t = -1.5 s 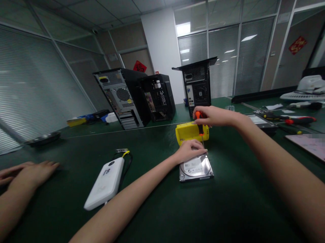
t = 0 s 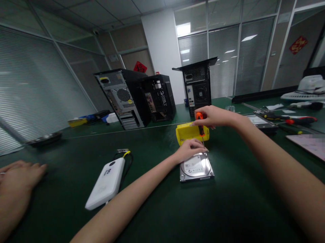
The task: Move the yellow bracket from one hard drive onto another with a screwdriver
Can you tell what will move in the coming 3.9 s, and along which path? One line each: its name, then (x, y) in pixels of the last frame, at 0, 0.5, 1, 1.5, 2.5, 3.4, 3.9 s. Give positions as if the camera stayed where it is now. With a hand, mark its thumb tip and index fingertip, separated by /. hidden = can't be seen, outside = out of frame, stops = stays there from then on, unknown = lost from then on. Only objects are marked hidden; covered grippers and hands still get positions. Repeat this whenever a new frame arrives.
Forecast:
right hand: (193, 127)/(199, 124) (193, 129)/(199, 125) (191, 117)/(198, 125) (192, 117)/(195, 123) (192, 120)/(194, 124) (193, 120)/(198, 123) (195, 120)/(197, 123)

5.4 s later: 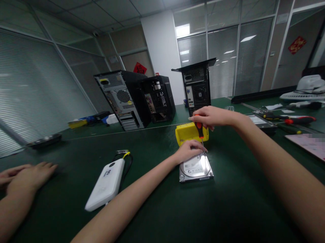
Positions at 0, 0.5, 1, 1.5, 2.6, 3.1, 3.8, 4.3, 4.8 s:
orange and black screwdriver: (200, 130) (202, 130) (202, 130) (203, 129) (204, 129) (207, 129) (203, 130) stops
right hand: (189, 121)/(198, 127) (192, 122)/(197, 125) (195, 120)/(199, 125) (195, 122)/(198, 125) (195, 120)/(204, 126) (195, 118)/(210, 124) (195, 123)/(201, 126) (197, 123)/(200, 121) (198, 123)/(195, 123)

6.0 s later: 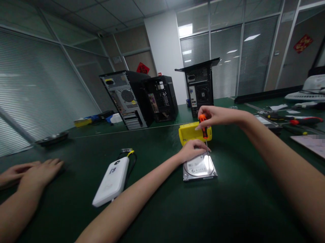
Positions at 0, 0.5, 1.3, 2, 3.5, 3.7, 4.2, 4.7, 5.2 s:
right hand: (199, 129)/(199, 120) (202, 128)/(199, 123) (201, 128)/(196, 122) (199, 124)/(204, 123) (203, 118)/(206, 124) (203, 118)/(205, 124) (196, 120)/(198, 126) stops

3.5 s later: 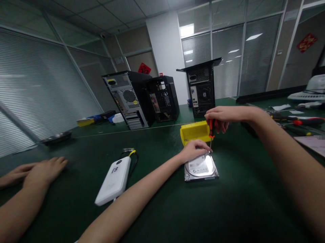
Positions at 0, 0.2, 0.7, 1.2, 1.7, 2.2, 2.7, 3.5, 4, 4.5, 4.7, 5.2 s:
right hand: (205, 118)/(208, 124) (205, 118)/(207, 124) (198, 120)/(200, 126) (197, 120)/(199, 126) (196, 120)/(199, 126) (198, 123)/(199, 126) (197, 124)/(200, 127) (203, 125)/(197, 123) (199, 122)/(204, 125) (203, 120)/(204, 124) (207, 120)/(205, 123) (202, 122)/(200, 124)

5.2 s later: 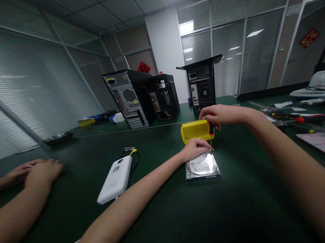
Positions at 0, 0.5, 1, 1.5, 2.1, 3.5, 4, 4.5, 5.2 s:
right hand: (203, 120)/(201, 123) (200, 122)/(200, 123) (201, 123)/(198, 119) (203, 123)/(197, 116) (199, 118)/(202, 115) (194, 114)/(198, 125) (197, 118)/(196, 119) (200, 122)/(196, 123) (201, 124)/(199, 123)

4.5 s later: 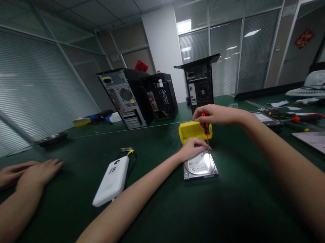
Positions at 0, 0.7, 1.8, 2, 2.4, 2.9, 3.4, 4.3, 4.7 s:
right hand: (198, 121)/(194, 122) (199, 123)/(197, 122) (199, 123)/(200, 123) (197, 125)/(201, 124) (199, 125)/(203, 123) stops

